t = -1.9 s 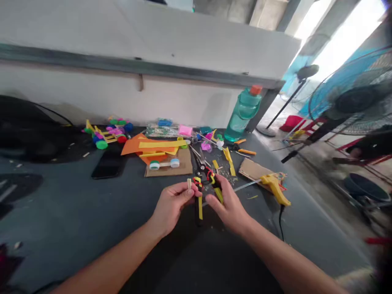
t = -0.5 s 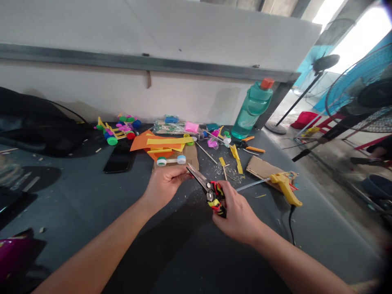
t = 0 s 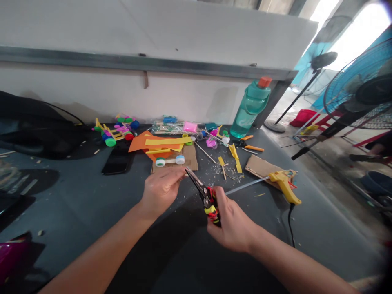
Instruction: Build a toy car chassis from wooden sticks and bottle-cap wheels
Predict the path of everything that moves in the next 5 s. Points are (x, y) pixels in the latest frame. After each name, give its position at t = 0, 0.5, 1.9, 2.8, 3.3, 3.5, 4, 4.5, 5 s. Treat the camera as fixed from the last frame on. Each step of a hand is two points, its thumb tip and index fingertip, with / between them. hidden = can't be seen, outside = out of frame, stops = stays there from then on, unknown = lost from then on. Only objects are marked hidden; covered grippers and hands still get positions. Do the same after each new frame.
yellow and black snips: (208, 201) (213, 194) (207, 201) (208, 201) (207, 203) (207, 202) (220, 190) (221, 168) (209, 166)
short wooden stick: (184, 173) (190, 172) (181, 176) (181, 177) (179, 178) (179, 178) (183, 181) (185, 169) (201, 185)
short wooden stick: hidden hidden hidden hidden hidden hidden (184, 182) (186, 170) (203, 186)
left hand: (182, 174)/(190, 173) (191, 174)/(194, 175) (184, 182)/(186, 192) (184, 183)/(186, 192) (180, 184)/(187, 190) (180, 184)/(186, 191) (184, 184)/(186, 190) (189, 175)/(189, 179) (206, 189)/(204, 180)
right hand: (211, 220)/(209, 202) (214, 211)/(214, 197) (215, 218)/(211, 200) (215, 217)/(212, 201) (215, 219)/(211, 199) (216, 218)/(213, 201) (214, 197)/(215, 187) (224, 178)/(225, 174) (217, 185)/(209, 175)

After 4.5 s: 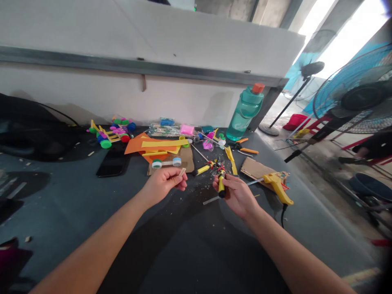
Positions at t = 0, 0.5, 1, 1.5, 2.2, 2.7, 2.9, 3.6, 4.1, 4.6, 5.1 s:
yellow and black snips: (217, 170) (205, 169) stops
yellow hot glue gun: (276, 184) (276, 184) (276, 184) (276, 184) (276, 184) (276, 184) (276, 184) (274, 181) (273, 180) (287, 171) (231, 180)
short wooden stick: (182, 171) (197, 187) (204, 195) (205, 198) (203, 201) (202, 201) (202, 201) (192, 185) (190, 185) (187, 182) (192, 184)
short wooden stick: (183, 172) (199, 188) (205, 196) (207, 199) (205, 201) (204, 201) (204, 201) (195, 186) (193, 185) (191, 184) (193, 190)
left hand: (186, 177)/(186, 181) (202, 191)/(201, 182) (207, 196)/(204, 181) (206, 207)/(208, 187) (205, 212)/(208, 191) (204, 212)/(206, 193) (203, 211)/(206, 192) (197, 194)/(193, 178) (195, 193)/(191, 178) (193, 189)/(189, 176) (196, 199)/(194, 183)
right hand: (220, 180)/(221, 176) (213, 187)/(206, 177) (206, 190)/(204, 192) (209, 189)/(209, 194) (204, 196)/(204, 199) (204, 196)/(205, 200) (205, 196)/(205, 199) (256, 160)/(246, 159) (273, 191)/(280, 187) (274, 180)/(276, 170) (222, 194)/(220, 186)

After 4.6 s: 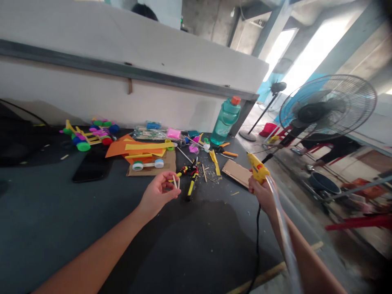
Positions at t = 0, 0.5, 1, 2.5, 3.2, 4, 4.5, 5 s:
yellow hot glue gun: (259, 170) (214, 179) (221, 182) (209, 193) (207, 196) (209, 194) (213, 190) hidden
short wooden stick: (175, 182) (180, 184) (185, 186) (180, 175) stops
short wooden stick: (179, 184) (180, 190) hidden (182, 191) stops
left hand: (180, 188)/(176, 177) (183, 199)/(181, 184) (186, 191)/(190, 182) (179, 182)/(181, 187) stops
right hand: (249, 178)/(251, 170) (207, 191)/(205, 185) (212, 190)/(208, 186) (201, 201)/(198, 205) (199, 204)/(199, 211) (200, 200)/(203, 210) (204, 198)/(206, 203) unknown

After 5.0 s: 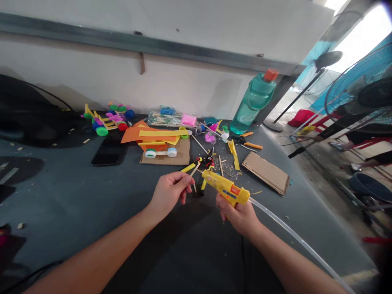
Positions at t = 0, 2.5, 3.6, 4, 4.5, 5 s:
yellow hot glue gun: hidden (230, 187) (261, 180) (270, 179) (270, 186) (270, 186)
short wooden stick: (195, 170) (195, 171) (173, 156) (180, 161) (184, 163) (186, 164)
left hand: (193, 177)/(193, 184) (193, 178)/(193, 185) (170, 165)/(173, 169) (174, 171)/(178, 175) (178, 171)/(181, 176) (182, 173)/(184, 178)

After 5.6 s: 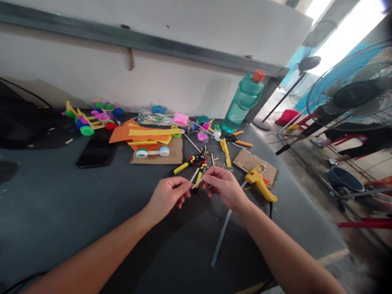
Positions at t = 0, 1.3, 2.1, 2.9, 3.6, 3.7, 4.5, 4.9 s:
short wooden stick: (202, 180) (198, 182) (195, 183) stops
left hand: (193, 183)/(193, 191) (196, 189)/(194, 197) (190, 185)/(190, 191) (187, 186)/(190, 184) (187, 186)/(190, 188) (187, 186)/(190, 187) (185, 184)/(188, 184) (187, 185)/(190, 180)
right hand: (204, 177)/(207, 179) (201, 177)/(200, 174) (203, 180)/(199, 179) stops

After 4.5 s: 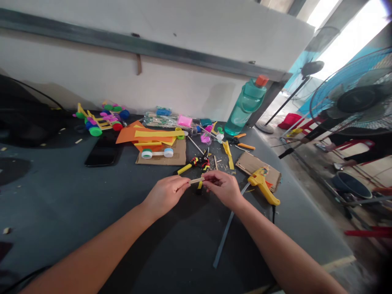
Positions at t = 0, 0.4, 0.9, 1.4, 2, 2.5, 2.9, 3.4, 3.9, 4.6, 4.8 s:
left hand: (189, 184)/(192, 185) (191, 186)/(194, 181) (190, 184)/(193, 182) (185, 184)/(193, 182) (186, 186)/(193, 181) (192, 180)/(194, 185) (193, 182)/(193, 188) (193, 181)/(193, 187) (193, 182)/(192, 188) (195, 185)/(192, 193) (195, 185)/(192, 193)

